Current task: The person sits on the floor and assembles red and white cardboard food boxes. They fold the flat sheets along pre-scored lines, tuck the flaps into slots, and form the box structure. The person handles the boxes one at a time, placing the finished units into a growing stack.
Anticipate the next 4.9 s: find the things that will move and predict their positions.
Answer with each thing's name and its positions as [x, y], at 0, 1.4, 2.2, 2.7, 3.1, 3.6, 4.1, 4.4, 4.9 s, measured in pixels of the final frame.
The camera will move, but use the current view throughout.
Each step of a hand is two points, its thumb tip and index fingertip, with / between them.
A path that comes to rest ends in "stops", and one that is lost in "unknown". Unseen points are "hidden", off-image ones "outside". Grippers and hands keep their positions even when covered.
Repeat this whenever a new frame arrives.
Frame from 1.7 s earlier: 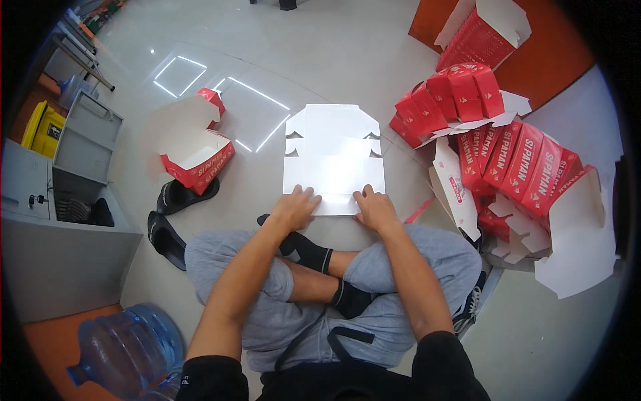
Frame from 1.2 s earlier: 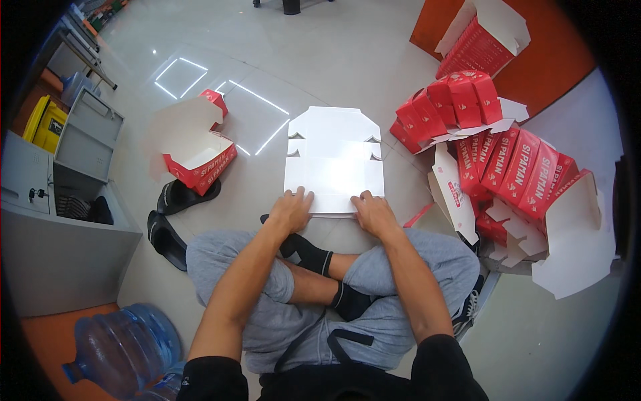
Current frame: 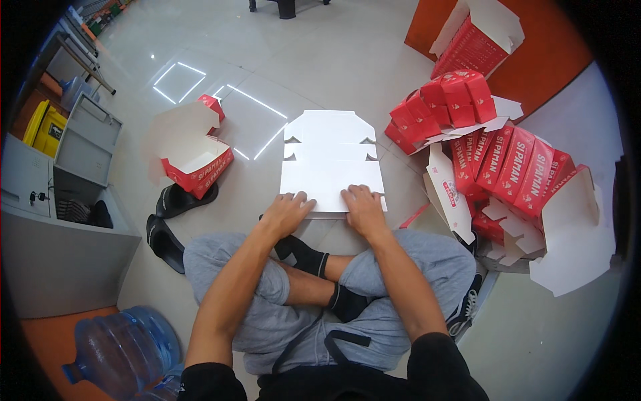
red and white cardboard food box: [332, 164] [331, 175] [322, 208] [326, 206] [334, 172] [323, 203] [294, 252] [303, 233] [338, 187]
bunch of flat cardboard box sheets: [332, 168] [331, 177] [322, 210] [326, 208] [332, 178] [323, 206] [294, 255] [303, 237] [338, 190]
left hand: [295, 214]/[310, 203] [329, 206]/[325, 183] [305, 265]/[312, 256] [306, 258]/[326, 249] [319, 225]/[331, 215] [285, 243]/[307, 234] [276, 300]/[281, 292] [280, 287]/[287, 276] [324, 234]/[339, 208]
right hand: [350, 211]/[346, 193] [329, 196]/[328, 176] [332, 192]/[343, 164] [346, 176]/[356, 155] [362, 135]/[368, 109] [349, 178]/[362, 166] [322, 209]/[329, 201] [338, 193]/[338, 177] [364, 153]/[360, 143]

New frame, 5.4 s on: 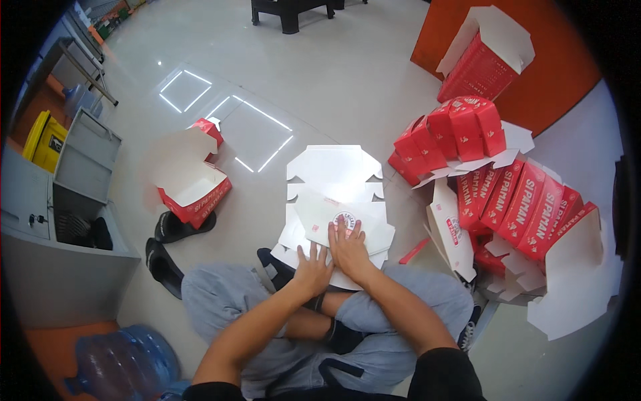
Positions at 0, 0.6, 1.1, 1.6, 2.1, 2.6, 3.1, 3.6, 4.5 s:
red and white cardboard food box: [339, 229] [328, 234] [328, 239] [325, 244] [338, 227] [336, 213] [332, 209] stops
bunch of flat cardboard box sheets: [339, 233] [328, 237] [328, 241] [325, 245] [337, 230] [336, 216] [331, 212] stops
left hand: [328, 271]/[332, 255] [331, 272]/[339, 248] [328, 279]/[331, 258] [327, 249]/[330, 234] [269, 195]/[268, 193] [291, 227]/[280, 219] [293, 229]/[277, 215] [302, 236]/[287, 219] [303, 241]/[283, 227]
right hand: [336, 243]/[333, 222] [351, 220]/[329, 205] [327, 268]/[307, 249] [313, 275]/[309, 261] [356, 207]/[348, 192] [362, 249]/[392, 238] [362, 235]/[383, 226] [367, 228]/[372, 221] [355, 218]/[361, 211]

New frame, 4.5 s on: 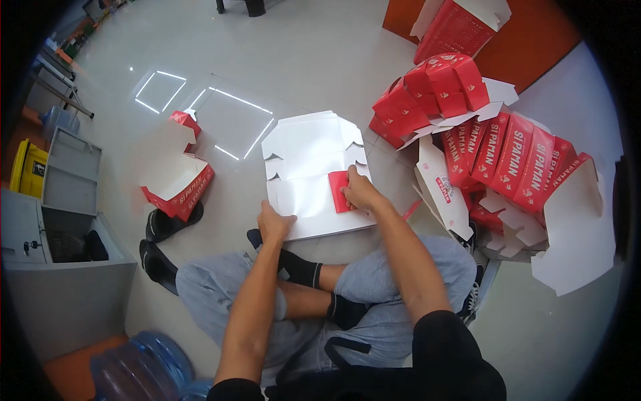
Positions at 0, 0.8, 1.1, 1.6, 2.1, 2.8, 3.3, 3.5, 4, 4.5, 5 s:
bunch of flat cardboard box sheets: [316, 183] [328, 172] [326, 173] [316, 172] [315, 169] [323, 191] [307, 209] [303, 211] [308, 209] [307, 209] [300, 213]
left hand: [293, 218]/[271, 207] [291, 219]/[287, 201] [298, 219]/[290, 196] [300, 224]/[291, 199] [311, 233]/[295, 205] [304, 208]/[288, 193] [278, 202]/[270, 186] [287, 204]/[273, 185] [290, 205]/[274, 187] [294, 205]/[282, 190] [289, 196]/[274, 184]
right hand: [343, 189]/[349, 181] [340, 190]/[345, 182] [341, 190]/[344, 183] [341, 192]/[345, 184] [341, 188]/[342, 185] [341, 180]/[352, 175] [346, 195]/[361, 166] [345, 198]/[357, 167] [351, 198]/[362, 171] [343, 202]/[343, 186] [365, 174]/[365, 166]

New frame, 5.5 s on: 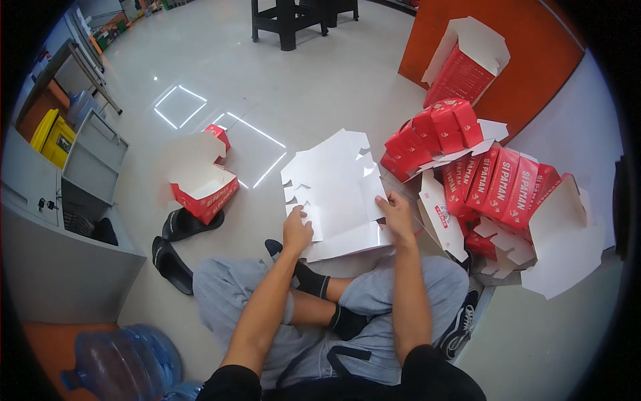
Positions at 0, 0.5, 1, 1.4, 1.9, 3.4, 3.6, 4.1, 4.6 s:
red and white cardboard food box: [335, 192] [344, 169] [318, 204] [325, 191] [328, 188] [311, 199] [312, 198] [314, 198] [291, 205]
bunch of flat cardboard box sheets: [334, 206] [337, 184] stops
left hand: [309, 223]/[302, 208] [305, 206]/[309, 201] [308, 202]/[318, 212] [307, 196]/[312, 203] [342, 217]/[331, 202] [315, 210]/[331, 208] [323, 212]/[326, 202] [335, 219]/[333, 207] [336, 226]/[328, 214]
right hand: [376, 200]/[374, 199] [397, 188]/[393, 183] [357, 207]/[358, 206] [356, 205]/[357, 201] [356, 197]/[350, 207] [339, 231]/[331, 215] [337, 229]/[341, 214] [354, 215]/[344, 224] [345, 239]/[353, 221]

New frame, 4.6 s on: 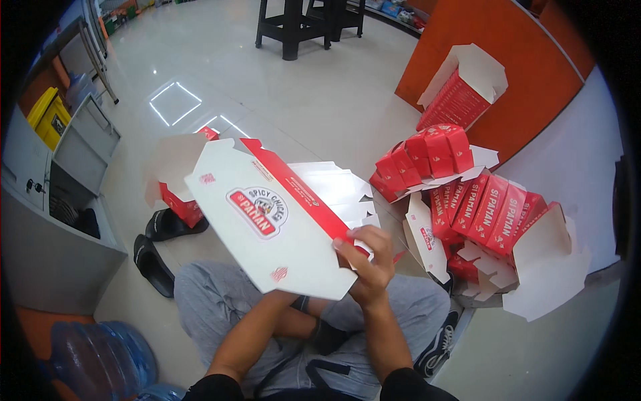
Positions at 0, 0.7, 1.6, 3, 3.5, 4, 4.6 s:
red and white cardboard food box: [280, 216] [278, 238] [283, 230] [325, 198] [348, 227] [343, 229] [348, 226]
left hand: [324, 241]/[316, 228] [319, 256]/[311, 239] [321, 254]/[322, 231] [274, 216]/[250, 186] [308, 235]/[324, 217] [319, 248]/[336, 228] [331, 250]/[343, 226]
right hand: [332, 254]/[343, 238] [312, 258]/[316, 247] [325, 252]/[327, 233] [368, 223]/[362, 220] [358, 217]/[349, 206] [343, 227]/[347, 218] [356, 225]/[357, 216]

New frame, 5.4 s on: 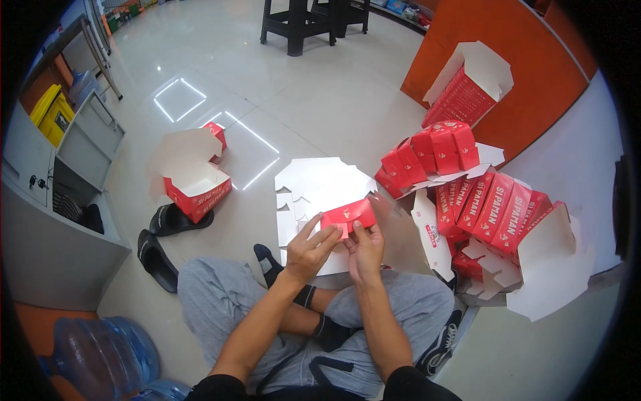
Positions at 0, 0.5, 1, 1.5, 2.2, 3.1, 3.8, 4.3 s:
red and white cardboard food box: [353, 221] [349, 221] [343, 229] [341, 227] [344, 225] [343, 227] [337, 233] [334, 234]
left hand: [334, 241]/[340, 229] [331, 235]/[330, 221] [308, 226]/[322, 223] [311, 220]/[309, 215] [333, 233]/[329, 210] [326, 229]/[321, 208] [323, 221]/[325, 213] [326, 227]/[314, 201]
right hand: [358, 222]/[358, 213] [351, 225]/[352, 217] [335, 231]/[338, 221] [333, 229]/[336, 220] [352, 223]/[368, 202] [335, 231]/[335, 227] [331, 234]/[334, 227] [324, 241]/[317, 227]

